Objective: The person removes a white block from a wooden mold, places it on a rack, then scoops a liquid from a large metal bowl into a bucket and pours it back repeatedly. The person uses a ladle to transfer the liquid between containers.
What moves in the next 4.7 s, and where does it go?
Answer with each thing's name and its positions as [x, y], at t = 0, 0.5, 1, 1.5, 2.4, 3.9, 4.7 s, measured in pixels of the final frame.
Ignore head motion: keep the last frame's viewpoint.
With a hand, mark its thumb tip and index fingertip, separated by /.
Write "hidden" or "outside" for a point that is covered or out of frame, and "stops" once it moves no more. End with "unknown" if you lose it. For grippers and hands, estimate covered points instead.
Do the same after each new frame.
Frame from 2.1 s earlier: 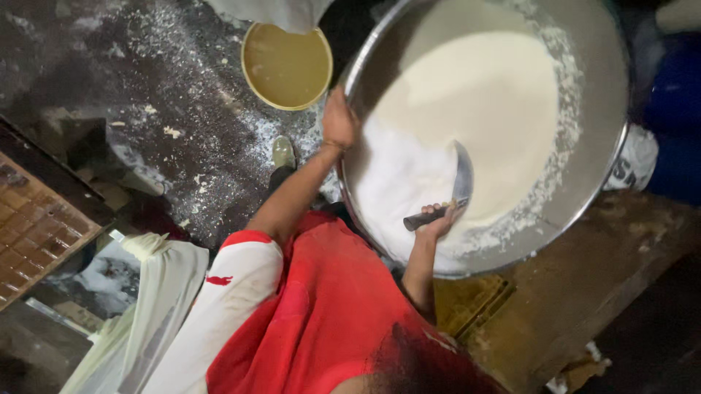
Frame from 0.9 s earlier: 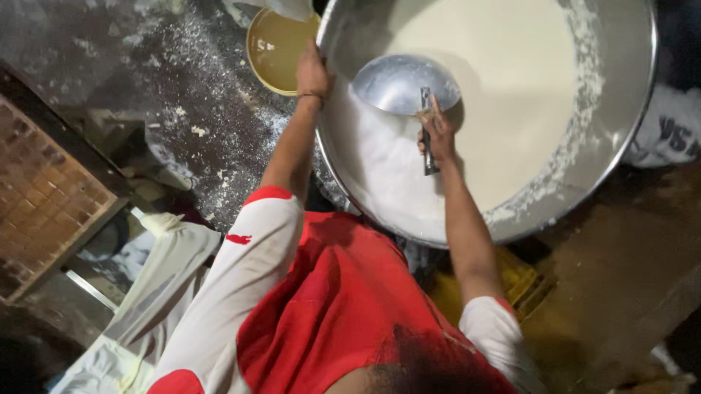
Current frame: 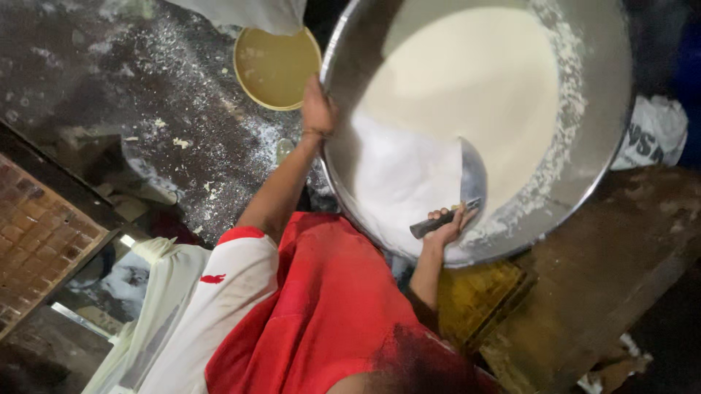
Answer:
large metal ladle with dark handle: [470, 184] [440, 103] [394, 80] [448, 126] [461, 155] [479, 160] [439, 120]
left hand: [328, 95]/[315, 70] [343, 104]/[337, 83] [332, 89]/[320, 54] [349, 130]/[345, 115] [342, 119]/[327, 92] [318, 90]/[305, 64] [347, 123]/[332, 93]
right hand: [465, 207]/[470, 202] [439, 134]/[447, 131] [405, 113]/[419, 94] [458, 153]/[469, 130] [459, 176]/[454, 179] [483, 185]/[499, 166] [439, 151]/[454, 147]

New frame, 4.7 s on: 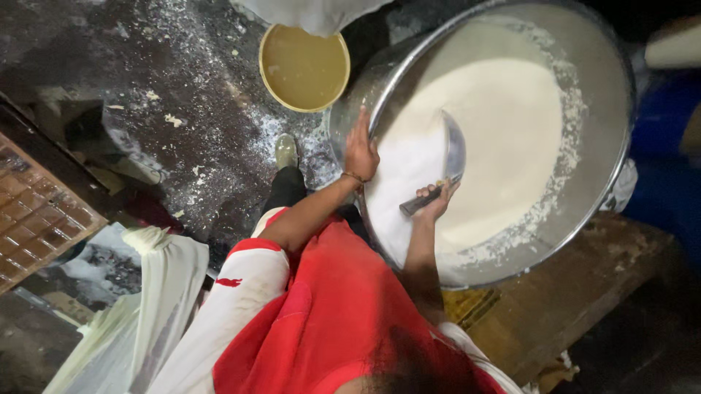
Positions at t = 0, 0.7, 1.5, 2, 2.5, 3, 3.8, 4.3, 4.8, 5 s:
large metal ladle with dark handle: [452, 152] [412, 132] [450, 214] [435, 252] [479, 344] outside outside outside outside outside
left hand: [372, 142]/[365, 113] [365, 117]/[342, 92] [283, 184]/[279, 180] [371, 213]/[379, 207] [360, 189]/[361, 193] [385, 275]/[394, 266] [432, 329]/[434, 323] [354, 321]/[351, 311] [342, 303]/[337, 297] [333, 298]/[327, 289]
right hand: [449, 181]/[460, 178] [422, 161]/[434, 143] [442, 240]/[467, 225] [438, 278]/[458, 259] [489, 392]/[508, 358] outside outside outside outside outside

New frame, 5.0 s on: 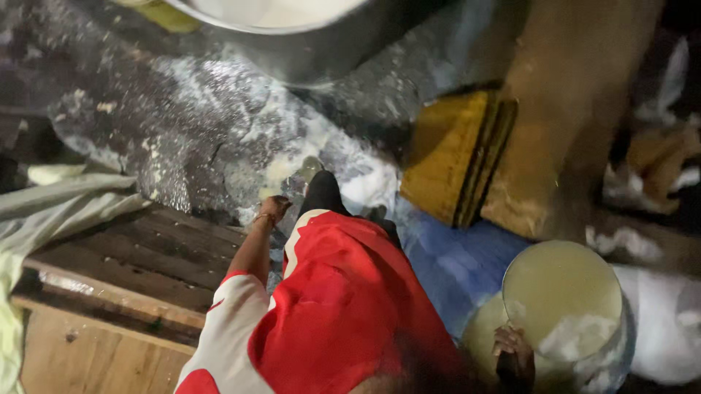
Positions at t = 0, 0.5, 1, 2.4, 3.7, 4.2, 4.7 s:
large metal ladle with dark handle: [561, 303] [473, 87] outside outside [518, 344] [543, 332] [501, 173]
left hand: [299, 199]/[292, 196] [242, 135]/[238, 132] [191, 11]/[182, 14] [190, 34]/[196, 39] [377, 189]/[378, 186] [315, 174]/[306, 175] [200, 49]/[198, 59]
right hand: [514, 318]/[516, 320] [447, 151]/[454, 154] outside outside [482, 337]/[475, 340] [499, 355]/[494, 363] [462, 222]/[464, 231]

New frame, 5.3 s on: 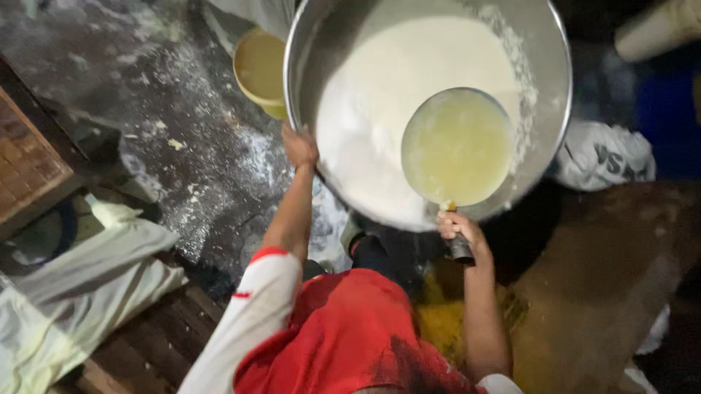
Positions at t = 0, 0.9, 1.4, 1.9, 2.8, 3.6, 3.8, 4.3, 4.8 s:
large metal ladle with dark handle: [457, 151] [412, 126] [512, 136] outside outside outside [511, 379] [458, 160] [408, 104]
left hand: [309, 120]/[282, 117] [293, 153]/[275, 146] [303, 124]/[285, 120] [305, 263]/[300, 264] [387, 344]/[389, 340] [315, 279]/[306, 279] [300, 257]/[292, 256] [320, 154]/[292, 140] [306, 128]/[276, 116]
right hand: [442, 214]/[448, 218] [414, 174]/[417, 177] [495, 187]/[511, 184] outside outside outside outside [432, 214]/[437, 219] [393, 150]/[398, 153]

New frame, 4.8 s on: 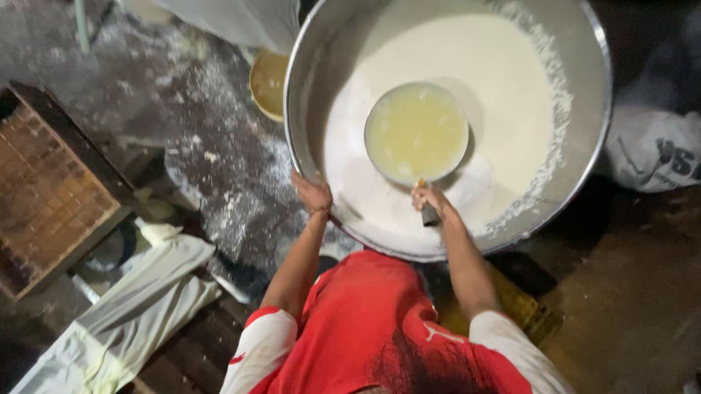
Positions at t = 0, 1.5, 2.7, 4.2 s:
large metal ladle with dark handle: [417, 137] outside outside [431, 146]
left hand: [315, 166]/[285, 159] [328, 293]/[326, 296] [371, 334]/[367, 328] [278, 294]/[279, 300]
right hand: [403, 184]/[408, 188] outside outside [420, 197]/[423, 200]

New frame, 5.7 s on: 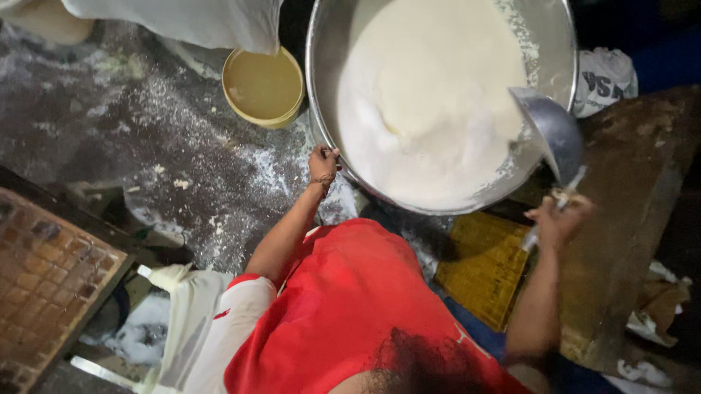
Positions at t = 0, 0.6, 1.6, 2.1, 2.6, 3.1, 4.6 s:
large metal ladle with dark handle: [551, 140] [468, 24] [433, 83] [475, 120] [455, 123] [402, 70] [482, 140]
left hand: [338, 147]/[332, 148] [323, 140]/[314, 140] [314, 153]/[306, 152] [320, 156]/[315, 156] [334, 171]/[327, 170] [245, 203]/[246, 207] [324, 136]/[319, 141]
right hand: [543, 199]/[576, 192] [464, 54]/[489, 22] [452, 89]/[452, 75] [490, 142]/[496, 130] [464, 147]/[472, 141] [418, 94]/[427, 85] [491, 168]/[497, 157]

